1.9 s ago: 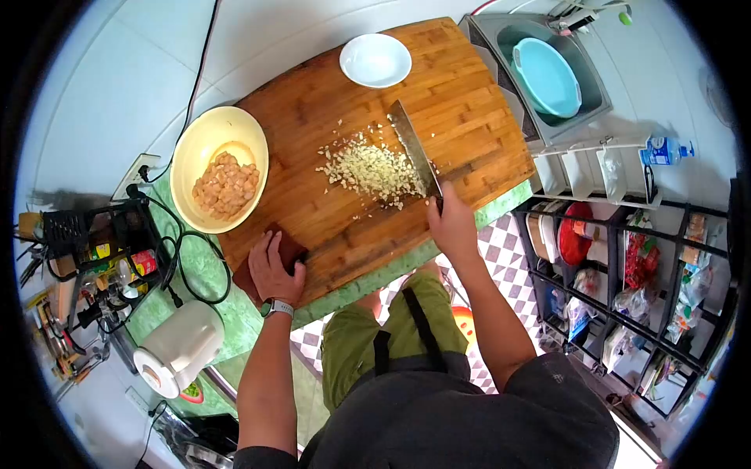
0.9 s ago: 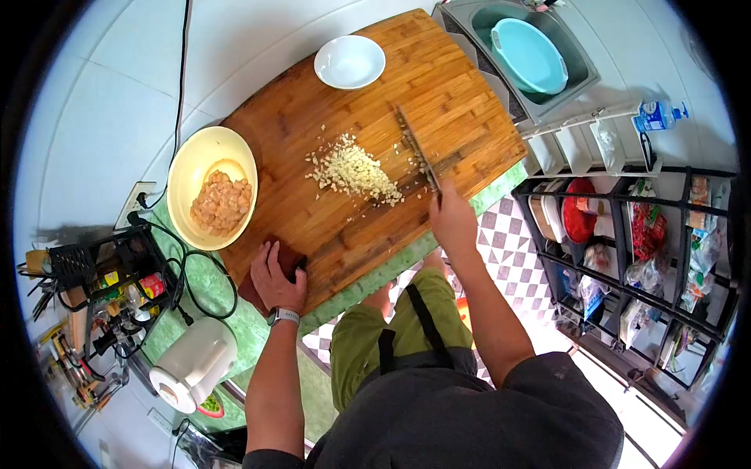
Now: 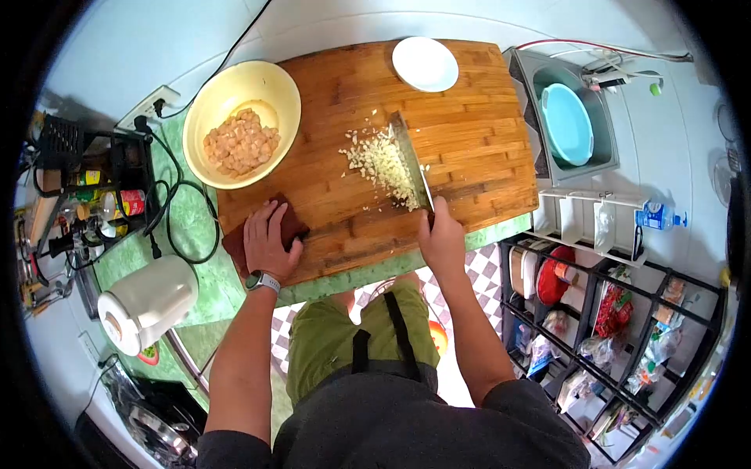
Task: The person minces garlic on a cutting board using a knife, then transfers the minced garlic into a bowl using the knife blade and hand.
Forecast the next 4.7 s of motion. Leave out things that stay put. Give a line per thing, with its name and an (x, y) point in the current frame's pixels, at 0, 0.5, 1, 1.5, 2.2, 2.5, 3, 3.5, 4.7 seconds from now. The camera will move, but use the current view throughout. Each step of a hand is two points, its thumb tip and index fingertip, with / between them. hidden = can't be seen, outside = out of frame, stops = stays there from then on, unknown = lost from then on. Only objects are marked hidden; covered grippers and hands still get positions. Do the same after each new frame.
steel cleaver with wooden handle: (411, 164) (398, 170) (392, 171) (381, 184) (397, 166) (389, 168) (382, 185) (401, 140) (397, 139)
right hand: (421, 212)/(430, 213) (417, 215)/(425, 213) (410, 218)/(420, 214) (407, 231)/(416, 225) (425, 206)/(435, 200) (422, 208)/(431, 202) (419, 220)/(426, 211) (431, 183)/(440, 178) (439, 160)/(447, 154)

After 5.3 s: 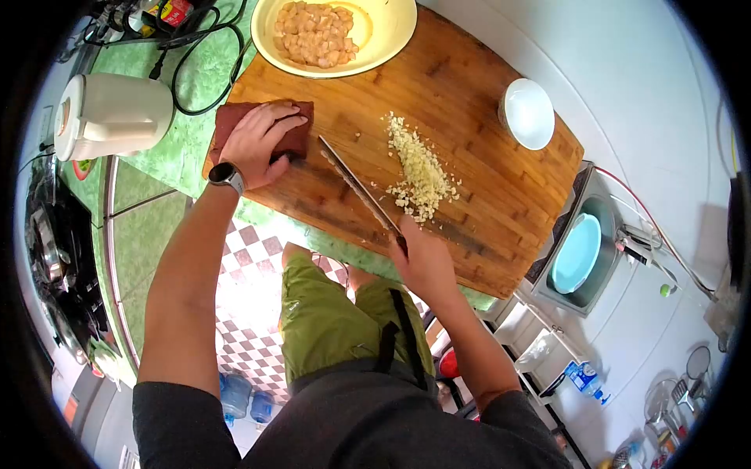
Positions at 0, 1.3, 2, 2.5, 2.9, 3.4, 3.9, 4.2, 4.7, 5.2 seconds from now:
steel cleaver with wooden handle: (361, 190) (431, 183) (438, 151) (465, 174) (456, 179) (444, 166) (432, 158) (445, 179) (467, 201) (451, 182)
pile of minced garlic: (419, 171) (435, 168) stops
right hand: (392, 239)/(404, 234) (455, 237)/(467, 234) (433, 214)/(444, 216) (443, 228)/(448, 232) (435, 227)/(443, 232) (422, 217)/(432, 220) (409, 215)/(421, 213) (423, 226)/(433, 226) (439, 248)/(448, 251) (430, 236)/(441, 237)

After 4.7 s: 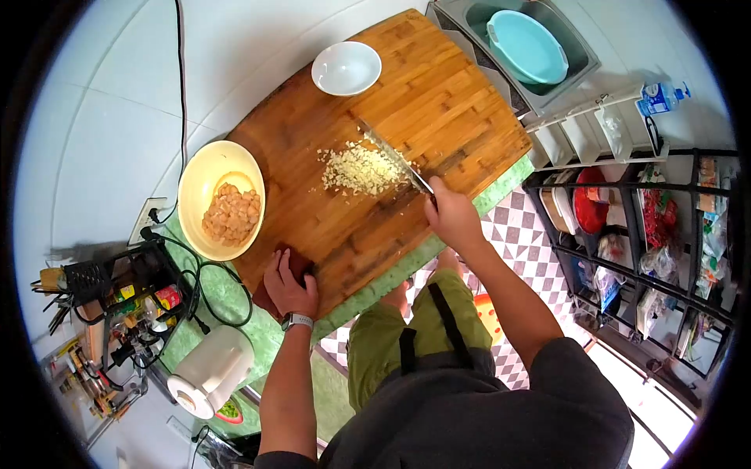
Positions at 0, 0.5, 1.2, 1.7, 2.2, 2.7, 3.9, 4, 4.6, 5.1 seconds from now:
steel cleaver with wooden handle: (397, 158) (374, 167) (367, 172) (392, 153) (433, 143) (441, 153) (409, 55) (404, 53) (387, 42) (387, 45)
left hand: (303, 275)/(286, 251) (304, 277)/(285, 251) (305, 280)/(282, 258) (316, 247)/(293, 228) (334, 177)/(317, 153) (325, 188)/(310, 156) (374, 168)/(408, 98) (367, 161)/(399, 93) (346, 124)/(379, 64) (332, 94)/(357, 50)
right hand: (427, 200)/(434, 194) (412, 204)/(418, 194) (412, 201)/(415, 188) (443, 175)/(443, 165) (463, 177)/(457, 172) (464, 192)/(463, 190) (436, 99)/(435, 95) (430, 94)/(430, 91) (420, 67)/(426, 64) (423, 65)/(428, 64)

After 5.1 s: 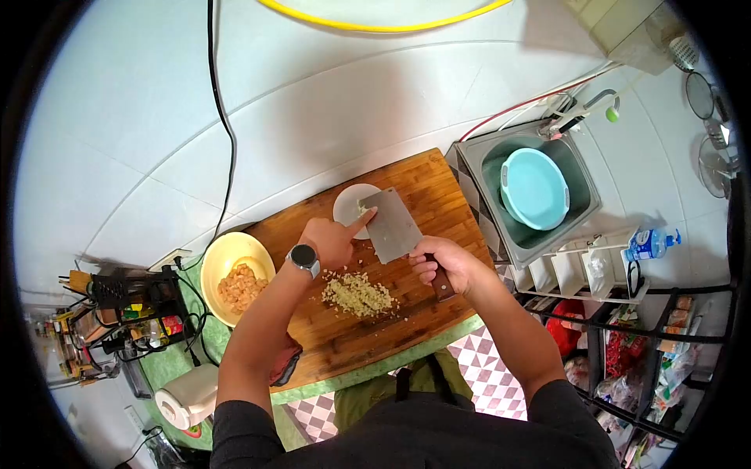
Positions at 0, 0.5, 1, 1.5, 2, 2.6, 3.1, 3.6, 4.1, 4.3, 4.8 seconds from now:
steel cleaver with wooden handle: (392, 226) (414, 215) (397, 229) (384, 240) (396, 224) (455, 204) (440, 220) (406, 251) (417, 252) (402, 255) (388, 265)
left hand: (344, 245)/(372, 209) (343, 224)/(351, 197) (356, 251)/(379, 209) (367, 243)/(402, 208) (355, 236)/(385, 202) (351, 219)/(350, 205) (357, 218)/(348, 222) (360, 214)/(347, 216) (345, 228)/(342, 200) (335, 242)/(340, 224) (347, 235)/(345, 206)
right hand: (413, 252)/(418, 250) (439, 260)/(438, 250) (434, 254)/(434, 247) (409, 247)/(405, 237) (423, 231)/(420, 223) (496, 231)/(496, 221) (462, 251)/(464, 247) (435, 277)/(437, 276) (439, 282)/(434, 276) (423, 284)/(419, 278) (413, 291)/(409, 284)

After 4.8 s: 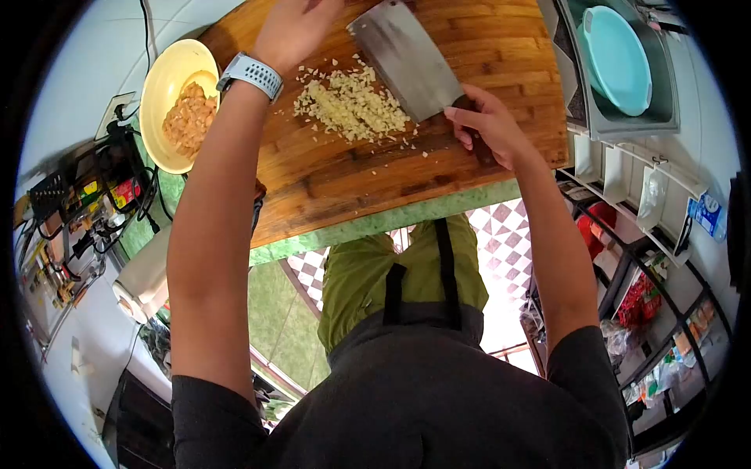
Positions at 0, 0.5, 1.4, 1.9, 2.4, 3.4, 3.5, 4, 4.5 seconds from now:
steel cleaver with wooden handle: (407, 62) (399, 38) (419, 50) (335, 58) (445, 76) (364, 109) stops
pile of minced garlic: (351, 103) (351, 103) (351, 103) (345, 107) (352, 111) (333, 107) (331, 105) (327, 113) (329, 115)
left hand: outside (285, 49)/(289, 7) (269, 87)/(260, 40) (262, 143)/(249, 96) (288, 142)/(276, 96) (336, 120)/(300, 83) (330, 117)/(296, 79) outside (311, 13)/outside
right hand: (446, 112)/(439, 100) (428, 79)/(428, 80) (470, 74)/(467, 74) (389, 51)/(400, 49) (487, 120)/(490, 121) (379, 161)/(388, 166) stops

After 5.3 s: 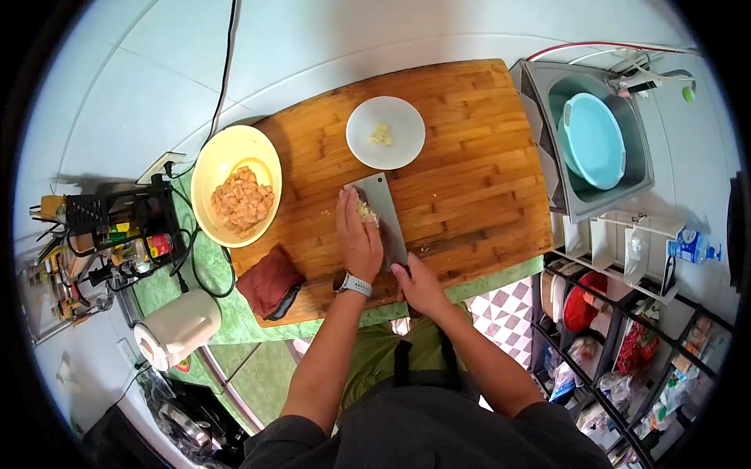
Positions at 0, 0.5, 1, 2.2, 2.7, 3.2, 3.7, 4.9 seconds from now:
steel cleaver with wooden handle: (383, 220) (397, 221) (426, 143) (435, 154) (473, 162) (485, 171) (447, 187) (428, 239)
pile of minced garlic: (365, 212) (382, 214) (401, 122) (371, 124) (384, 137) stops
left hand: (369, 217)/(354, 191) (394, 215)/(371, 185) (411, 119)/(394, 104) (385, 167)/(394, 118) (377, 156)/(380, 125) (348, 135)/(360, 138) (318, 221)/(328, 227) (342, 213)/(348, 197)
right hand: (392, 265)/(399, 267) (410, 278)/(411, 282) (429, 179)/(440, 195) (459, 172)/(472, 192) (514, 191)/(517, 209) (509, 206)/(507, 212) (477, 217)/(473, 222) (445, 277)/(445, 282)

